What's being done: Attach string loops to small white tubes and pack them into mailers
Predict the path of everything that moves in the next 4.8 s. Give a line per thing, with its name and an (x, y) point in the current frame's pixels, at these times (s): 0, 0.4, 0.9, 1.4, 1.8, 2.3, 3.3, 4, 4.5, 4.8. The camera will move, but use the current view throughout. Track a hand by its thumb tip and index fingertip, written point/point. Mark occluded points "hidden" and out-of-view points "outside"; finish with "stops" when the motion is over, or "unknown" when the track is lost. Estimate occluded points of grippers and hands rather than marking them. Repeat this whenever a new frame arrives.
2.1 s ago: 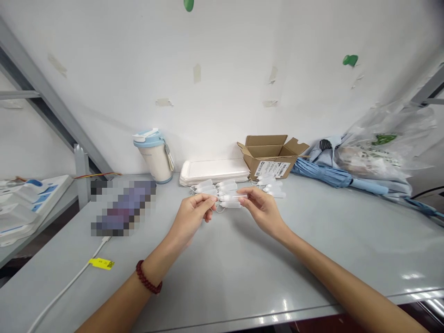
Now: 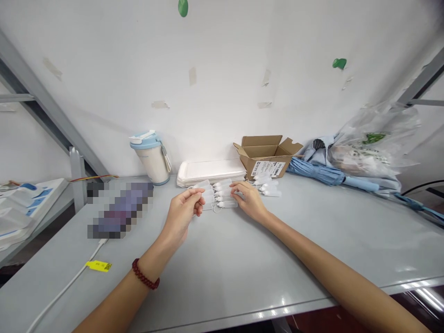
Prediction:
small white tube with string loop: hidden hidden hidden (264, 180) (264, 180) (270, 173) (231, 197) (228, 198) stops
left hand: (203, 194)/(205, 191) (204, 195)/(206, 192) (205, 197)/(206, 193) (205, 196)/(206, 193) (204, 195)/(206, 194) (205, 197)/(207, 195) (216, 199)/(218, 202) (218, 201)/(221, 204) (218, 201)/(220, 204) (218, 205)/(223, 206)
right hand: (235, 194)/(232, 197) (257, 181)/(254, 182) (271, 187)/(267, 186) (277, 184)/(270, 183) (279, 186)/(270, 183) (277, 169)/(275, 170) (238, 189)/(239, 196) (237, 190)/(239, 197) stops

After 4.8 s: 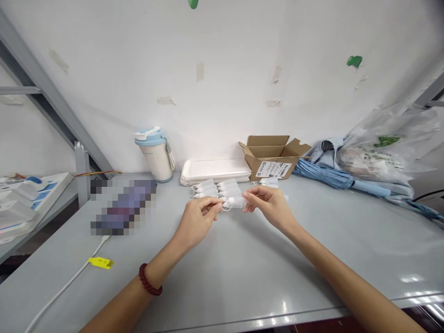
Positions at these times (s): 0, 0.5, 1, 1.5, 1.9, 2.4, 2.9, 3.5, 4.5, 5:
small white tube with string loop: hidden hidden hidden hidden hidden hidden (270, 182) (270, 182) (270, 181) (248, 182)
left hand: (223, 205)/(228, 206) (224, 211)/(229, 213) (226, 210)/(228, 208) (224, 209)/(225, 215) (224, 205)/(223, 212) (206, 189)/(207, 189) (208, 193)/(210, 192) (209, 194)/(211, 194) (210, 194)/(212, 194) (213, 195)/(215, 194)
right hand: (243, 193)/(244, 199) (240, 198)/(241, 205) (243, 194)/(244, 201) (240, 197)/(242, 205) (239, 200)/(239, 205) (241, 195)/(241, 198) (236, 200)/(239, 195) (236, 211)/(238, 198) (276, 183)/(267, 178) (260, 179)/(252, 180)

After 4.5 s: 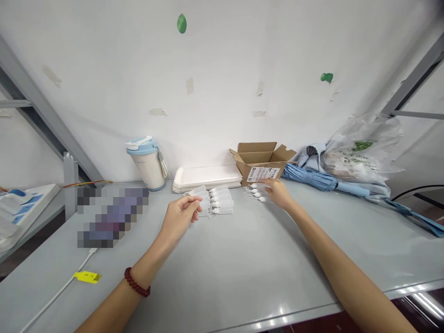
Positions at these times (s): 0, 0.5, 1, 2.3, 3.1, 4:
small white tube with string loop: (260, 186) (238, 188) (226, 200) (220, 204) stops
left hand: (200, 201)/(203, 201) (203, 202)/(206, 200) (207, 204)/(209, 203) (209, 206)/(210, 208) (212, 210)/(213, 213) (210, 208)/(210, 215)
right hand: (266, 188)/(257, 183) (248, 184)/(242, 186) (237, 194)/(230, 196) (232, 200)/(228, 204) (230, 203)/(226, 206) (229, 202)/(227, 207)

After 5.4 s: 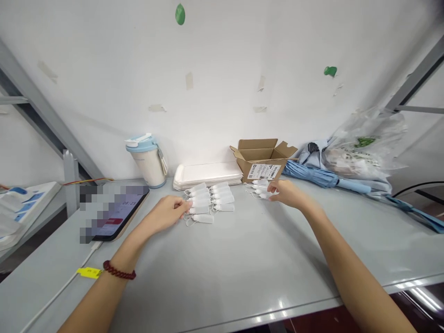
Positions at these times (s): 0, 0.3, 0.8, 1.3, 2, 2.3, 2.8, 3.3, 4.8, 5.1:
small white tube with string loop: (267, 195) (264, 194) (228, 208) (229, 203) (231, 199) (230, 207) (230, 208) (231, 208) (227, 210) (225, 210)
left hand: (194, 203)/(184, 216) (202, 201)/(197, 214) (213, 200)/(217, 207) (211, 203)/(212, 199) (214, 205)/(213, 204) (216, 208)/(216, 206) (214, 208)/(212, 206) (214, 208)/(211, 206) (213, 211)/(213, 206) (212, 208)/(215, 211)
right hand: (270, 199)/(268, 195) (265, 199)/(263, 199) (229, 213)/(224, 212) (230, 208)/(226, 202) (233, 204)/(228, 198) (228, 211)/(224, 206) (228, 212)/(223, 207) (228, 212)/(223, 207) (228, 213)/(221, 209) (226, 214)/(219, 208)

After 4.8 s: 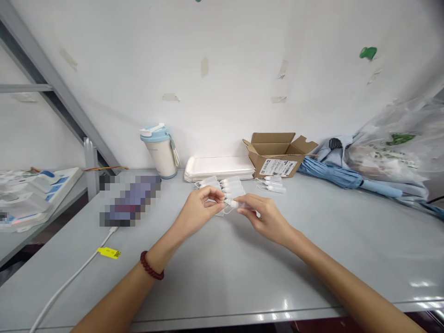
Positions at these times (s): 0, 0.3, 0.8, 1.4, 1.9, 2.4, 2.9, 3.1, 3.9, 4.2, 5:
small white tube with string loop: (239, 204) (237, 204) (213, 204) (211, 204) (212, 203) (212, 203) hidden hidden hidden hidden hidden
small white tube with string loop: (277, 189) (277, 189) (277, 189) (277, 189) (277, 189) (277, 189) (276, 190) (275, 184) (243, 202) stops
left hand: (225, 204)/(224, 199) (224, 201)/(226, 204) (204, 197)/(201, 202) (203, 206)/(199, 212) (203, 192)/(196, 202) (207, 192)/(202, 202) (216, 198)/(210, 209) (221, 198)/(219, 208) (226, 197)/(225, 207) stops
right hand: (240, 208)/(233, 203) (238, 208)/(231, 202) (230, 216)/(224, 210) (217, 230)/(211, 222) (216, 233)/(210, 225) (277, 185)/(273, 182) (271, 192)/(275, 194) (265, 184)/(269, 186) (240, 207)/(240, 203) stops

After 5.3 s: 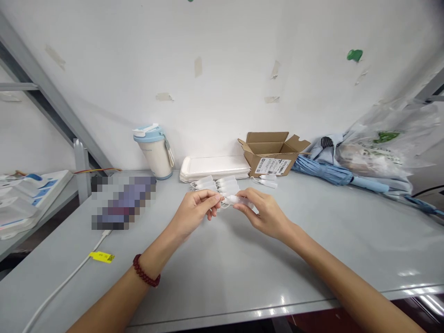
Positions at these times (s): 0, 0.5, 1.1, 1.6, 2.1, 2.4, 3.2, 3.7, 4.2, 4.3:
left hand: (222, 196)/(223, 205) (222, 195)/(224, 204) (221, 195)/(223, 204) (221, 196)/(224, 204) (224, 201)/(223, 211) (225, 205)/(226, 214) (226, 204)/(224, 215) (215, 194)/(215, 202) stops

